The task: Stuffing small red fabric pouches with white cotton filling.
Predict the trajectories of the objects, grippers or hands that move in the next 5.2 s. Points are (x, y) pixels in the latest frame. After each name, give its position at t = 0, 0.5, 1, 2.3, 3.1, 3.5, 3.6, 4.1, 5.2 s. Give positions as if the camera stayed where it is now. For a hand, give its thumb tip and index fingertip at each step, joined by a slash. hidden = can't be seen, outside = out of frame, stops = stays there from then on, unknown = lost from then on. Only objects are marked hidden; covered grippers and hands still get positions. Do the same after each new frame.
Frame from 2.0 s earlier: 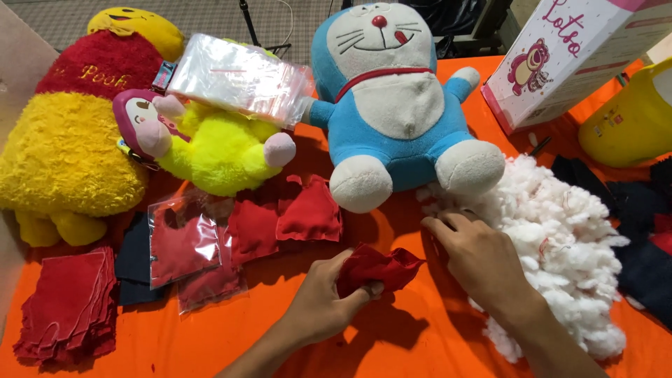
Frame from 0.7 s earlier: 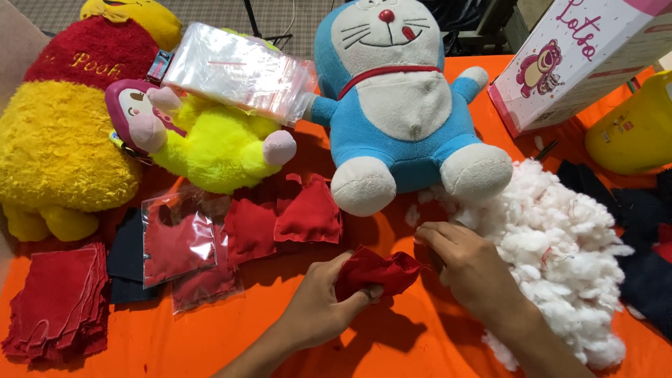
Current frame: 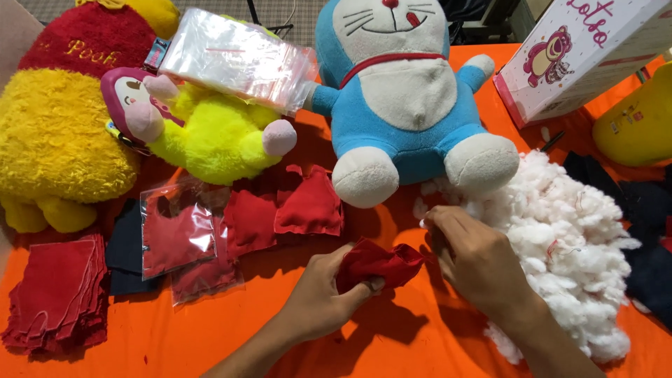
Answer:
small white cotton tuft: (423, 223) (424, 229) (417, 248) (422, 233) (414, 226) (410, 251) (408, 254) hidden hidden
right hand: (430, 235)/(425, 218) (427, 234)/(426, 222) (423, 249)/(423, 239) (429, 247)/(421, 228) (427, 243)/(414, 227) (419, 259)/(411, 244) (417, 262)/(413, 247) (400, 288)/(391, 274) (387, 305)/(376, 291)

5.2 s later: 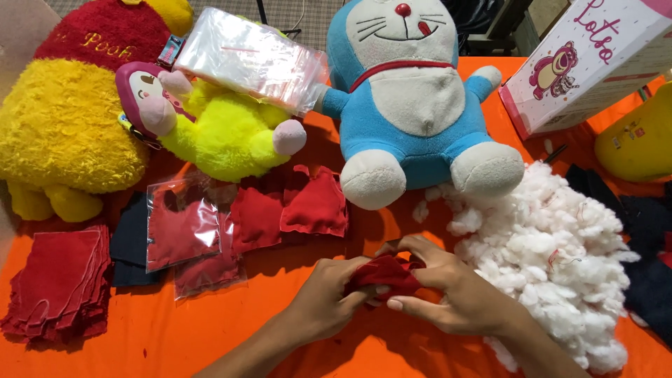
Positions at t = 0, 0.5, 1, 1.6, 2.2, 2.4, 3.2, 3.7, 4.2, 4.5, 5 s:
small white cotton tuft: (421, 211) (421, 211) (421, 211) (421, 211) (421, 211) (421, 211) (421, 211) (421, 211) (419, 217) (418, 221) (416, 227)
left hand: (385, 287)/(388, 281) (388, 290)/(391, 279) (391, 288)/(383, 272) (387, 284)/(387, 267) stops
right hand: (390, 304)/(379, 290) (398, 296)/(400, 284) (453, 260)/(424, 232) (467, 252)/(439, 226) (442, 247)/(426, 229) (449, 248)/(422, 225) (443, 235)/(432, 219) (452, 225)/(441, 207) (436, 229)/(423, 212) (430, 237)/(424, 227) (421, 238)/(422, 229)

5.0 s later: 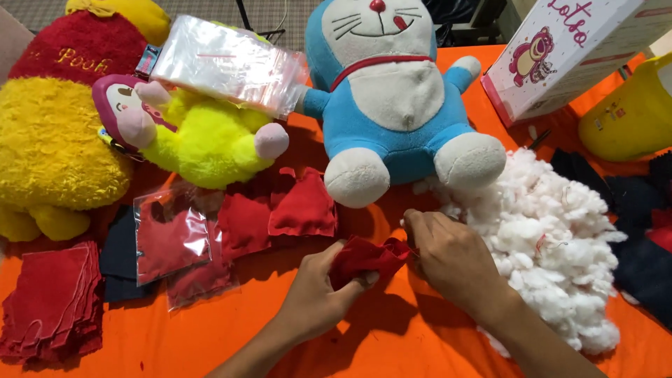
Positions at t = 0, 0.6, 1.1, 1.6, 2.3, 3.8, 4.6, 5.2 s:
red fabric pouch: (369, 260) (370, 259) (369, 261) (367, 268) (368, 268) (370, 269) (369, 277) (373, 289)
small white cotton tuft: (403, 222) (416, 227) (411, 238) hidden hidden hidden hidden hidden
left hand: (375, 274)/(373, 262) (376, 274)/(371, 263) (374, 273)/(372, 257) (376, 278)/(377, 264) (376, 279)/(376, 271) (375, 279)/(374, 274) (379, 292)/(379, 276) (373, 296)/(373, 296)
right hand: (409, 232)/(410, 223) (417, 228)/(423, 225) (415, 244)/(413, 232) (392, 283)/(375, 273) (409, 273)/(387, 261) (385, 305)/(374, 270) (388, 309)/(366, 287) (384, 327)/(370, 308)

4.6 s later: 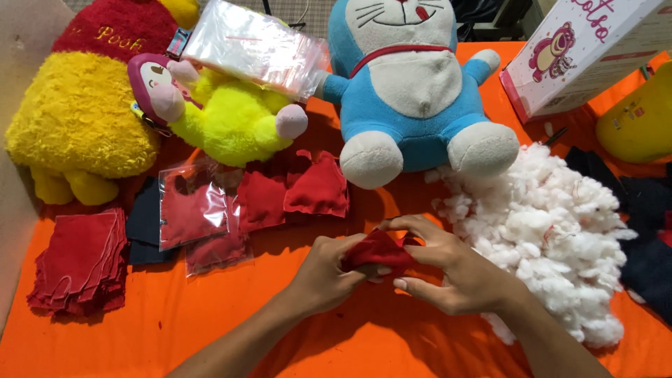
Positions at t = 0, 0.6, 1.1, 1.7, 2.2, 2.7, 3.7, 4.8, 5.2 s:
red fabric pouch: (378, 254) (381, 265) (380, 273) (382, 268) (377, 256) (368, 237) (367, 239) (368, 239) (371, 244)
left hand: (386, 269)/(387, 255) (380, 273)/(380, 273) (386, 279)/(385, 283) (388, 276)/(391, 267) (386, 261)/(386, 262) (366, 241)/(370, 244) (368, 242)/(374, 237) (370, 241)/(375, 235) (374, 245)/(380, 239)
right hand: (394, 283)/(374, 263) (391, 297)/(378, 280) (391, 301)/(375, 284) (385, 302)/(369, 278) (409, 262)/(403, 261) (409, 258)/(394, 240) (420, 230)/(410, 214) (442, 250)/(404, 216) (407, 236)/(402, 221)

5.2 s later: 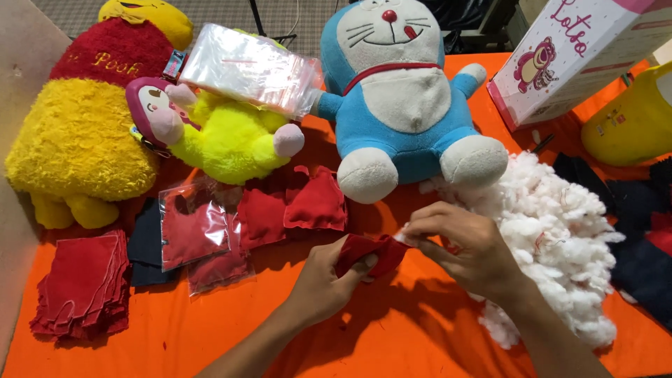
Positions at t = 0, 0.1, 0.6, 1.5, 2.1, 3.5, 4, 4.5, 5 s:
red fabric pouch: (372, 256) (374, 259) (377, 263) (367, 266) (371, 269) (375, 273) stops
small white cotton tuft: (402, 238) (397, 243) (401, 247) (396, 266) (398, 270) (399, 272) (403, 259) (400, 260) hidden
left hand: (375, 258)/(380, 251) (378, 262)/(383, 256) (379, 264)/(383, 261) (362, 273)/(385, 255) (369, 272)/(386, 250) (382, 265)/(381, 257) (387, 275)/(389, 252) (386, 280)/(385, 247) (387, 286)/(389, 254)
right hand: (406, 248)/(401, 234) (406, 254)/(397, 246) (408, 252)/(404, 240) (403, 266)/(397, 261) (402, 268)/(398, 262) (395, 280)/(396, 263) (401, 263)/(397, 246) (395, 273)/(397, 252) (395, 276)/(399, 269)

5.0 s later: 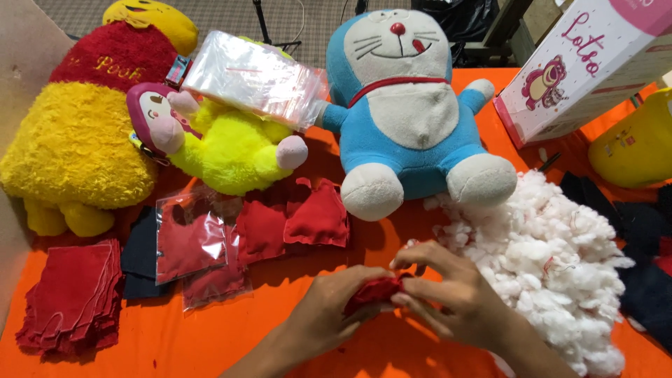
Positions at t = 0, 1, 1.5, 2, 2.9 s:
red fabric pouch: (376, 292) (380, 289) (375, 275) (365, 262) (367, 271)
left hand: (387, 309)/(389, 275) (380, 297)/(386, 280) (379, 287)/(372, 277) (372, 278)/(366, 252) (371, 274)/(373, 268)
right hand: (396, 300)/(400, 292) (402, 296)/(410, 297) (421, 275)/(419, 259) (399, 294)/(395, 257) (436, 272)/(415, 252)

